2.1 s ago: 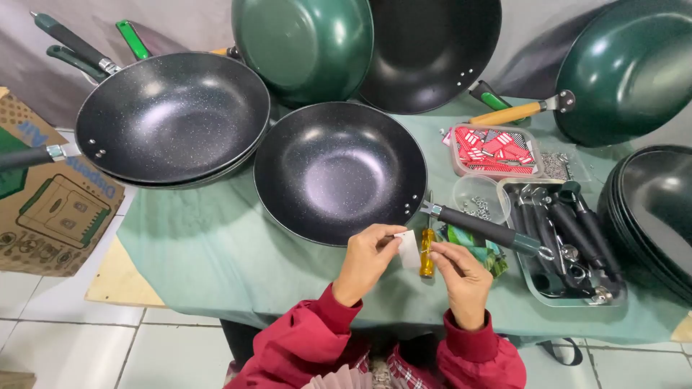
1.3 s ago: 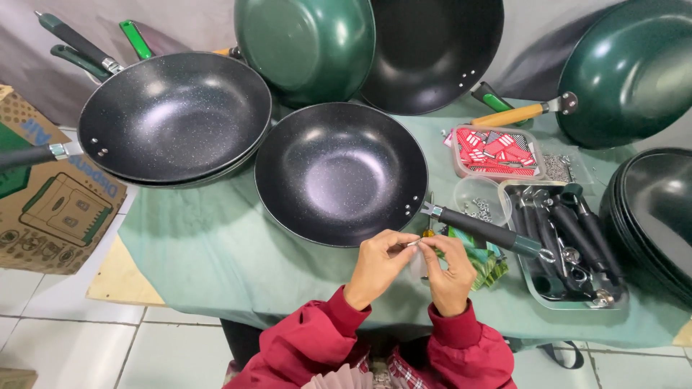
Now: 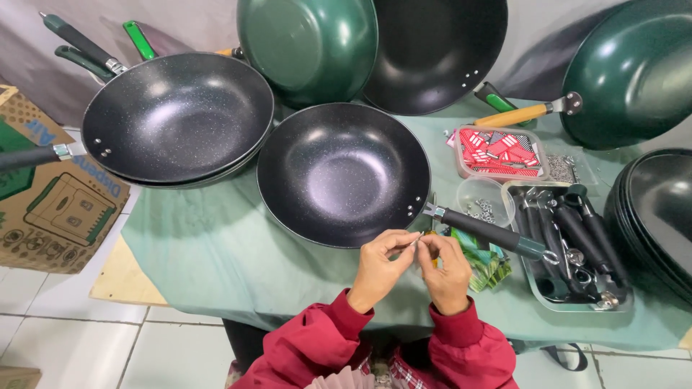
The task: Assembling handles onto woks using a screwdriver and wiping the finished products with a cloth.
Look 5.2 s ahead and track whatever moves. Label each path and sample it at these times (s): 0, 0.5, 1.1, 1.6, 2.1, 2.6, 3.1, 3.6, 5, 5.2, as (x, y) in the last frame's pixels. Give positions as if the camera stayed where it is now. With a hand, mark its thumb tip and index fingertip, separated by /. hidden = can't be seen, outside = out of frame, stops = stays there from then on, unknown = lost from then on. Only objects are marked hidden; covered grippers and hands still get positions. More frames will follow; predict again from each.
red and white hang tag: (417, 255) (417, 253) (422, 261) (460, 266) (495, 271) (527, 276) stops
left hand: (413, 249)/(419, 234) (407, 249)/(421, 236) (421, 251)/(424, 245) (448, 255)/(449, 255) (497, 256)/(498, 259) (520, 267)/(522, 270) (533, 268)/(524, 265) (533, 265)/(526, 262) (543, 258)/(535, 261) (542, 264)/(534, 266)
right hand: (422, 239)/(422, 239) (427, 242)/(424, 242) (429, 252)/(428, 251) (455, 266)/(457, 258) (517, 267)/(516, 266) (543, 265)/(550, 265) (547, 261)/(554, 261) (549, 258)/(559, 258) (543, 259)/(563, 248) (543, 260)/(563, 250)

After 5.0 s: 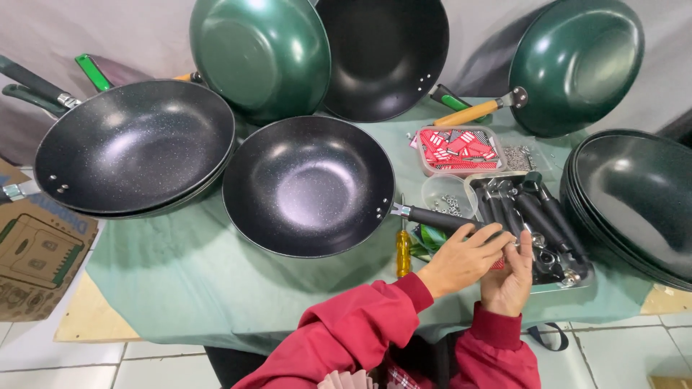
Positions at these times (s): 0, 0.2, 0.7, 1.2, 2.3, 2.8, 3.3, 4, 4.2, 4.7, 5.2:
left hand: (502, 247)/(496, 251) (502, 253)/(495, 255) (511, 263)/(502, 258) (506, 261)/(498, 257) (504, 234)/(508, 232) (504, 243)/(526, 209) (505, 239)/(516, 228) (507, 238)/(504, 235) stops
right hand: (508, 248)/(526, 235) (508, 249)/(526, 237) (508, 249)/(523, 241) (515, 241)/(516, 239) (511, 240)/(521, 237) stops

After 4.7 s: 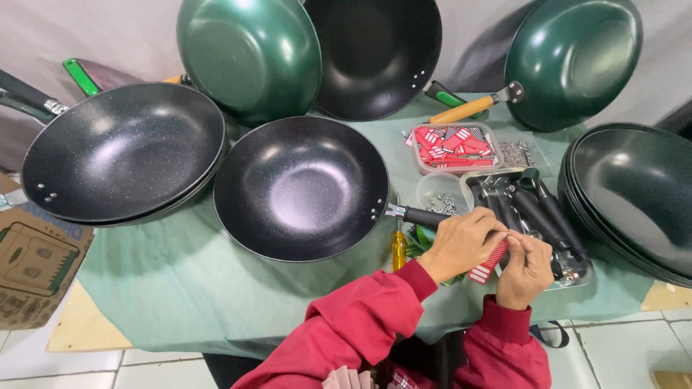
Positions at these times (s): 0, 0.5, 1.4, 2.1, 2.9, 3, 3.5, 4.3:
red and white hang tag: (488, 263) (487, 261) (487, 258) (490, 254) (496, 250) (497, 258) (489, 256) (492, 252)
right hand: (512, 233)/(511, 236) (510, 234)/(511, 235) (508, 234)/(509, 229) (510, 232)/(511, 230) (511, 238)/(521, 221) (509, 237)/(524, 219) (503, 232)/(507, 230) (515, 232)/(516, 233)

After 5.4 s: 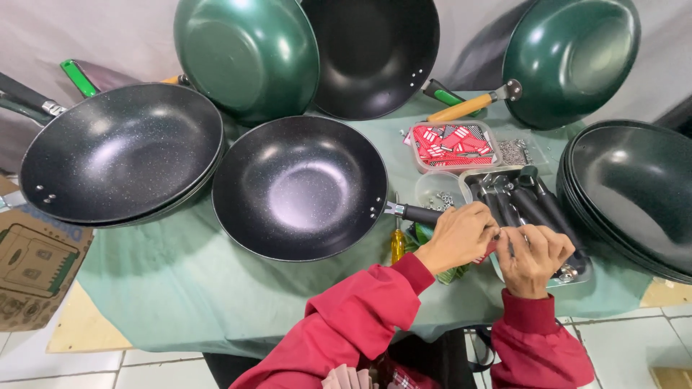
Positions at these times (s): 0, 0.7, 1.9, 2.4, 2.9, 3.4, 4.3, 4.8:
red and white hang tag: (488, 251) (488, 256) (472, 264) stops
green patterned cloth: (419, 240) (419, 240) (424, 245) (492, 232) (407, 193) (468, 223) (416, 203) (475, 238)
left hand: (488, 227)/(483, 236) (499, 227)/(494, 229) (412, 261)/(399, 234) (420, 234)/(412, 232) (403, 228)/(404, 210) (408, 235)/(412, 217) (404, 241)/(408, 224) (404, 243)/(413, 215)
right hand: (508, 224)/(506, 232) (509, 232)/(509, 235) (437, 253)/(434, 245) (504, 246)/(506, 235) (396, 202)/(401, 194) (461, 216)/(470, 215) (403, 223)/(403, 210) (465, 225)/(472, 220)

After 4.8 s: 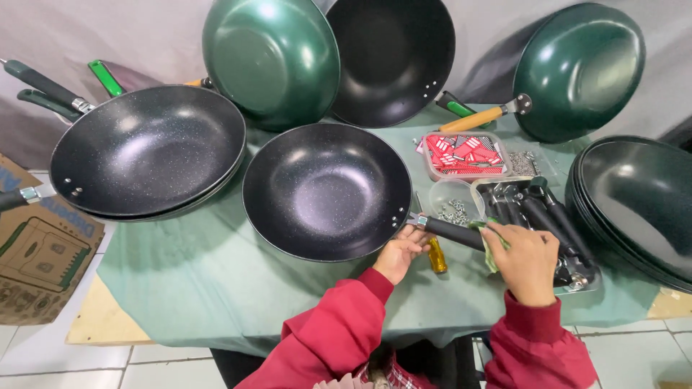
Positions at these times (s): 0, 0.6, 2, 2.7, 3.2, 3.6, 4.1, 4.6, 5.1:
green patterned cloth: (490, 244) (493, 242) (468, 219) (479, 233) (444, 214) (477, 228) (437, 232) (494, 237) (451, 214)
right hand: (480, 231)/(486, 227) (477, 220)/(478, 225) (471, 247)/(457, 232) (479, 256)/(464, 256) (445, 232)/(430, 230) (473, 237)/(475, 223) (431, 212)/(438, 216) (482, 238)/(490, 225) (449, 240)/(445, 225)

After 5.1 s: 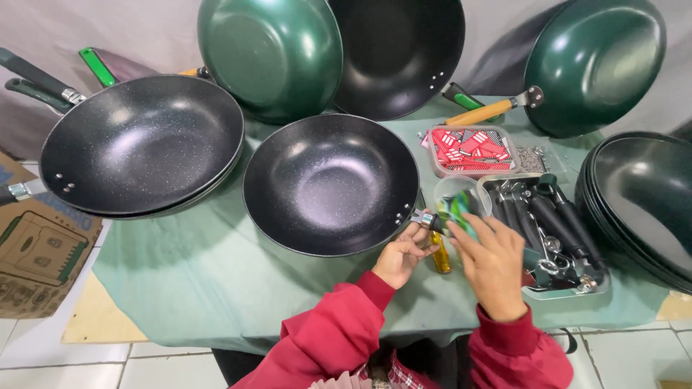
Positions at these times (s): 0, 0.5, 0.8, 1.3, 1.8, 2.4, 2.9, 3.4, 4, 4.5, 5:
green patterned cloth: (455, 213) (450, 208) (452, 214) (444, 209) (509, 231) (484, 245) (445, 216) (506, 241) (469, 224) (442, 213) (512, 239)
left hand: (420, 254)/(431, 213) (421, 256)/(434, 222) (419, 258)/(417, 236) (421, 256)/(414, 239) (420, 254)/(430, 211) stops
right hand: (453, 239)/(449, 224) (436, 227)/(440, 218) (448, 239)/(444, 231) (437, 231)/(429, 219) (501, 246)/(500, 239) (479, 232)/(475, 226) (433, 230)/(434, 213) (505, 267)/(499, 247) (475, 258)/(460, 239) (439, 237)/(432, 222) (494, 261)/(506, 244)

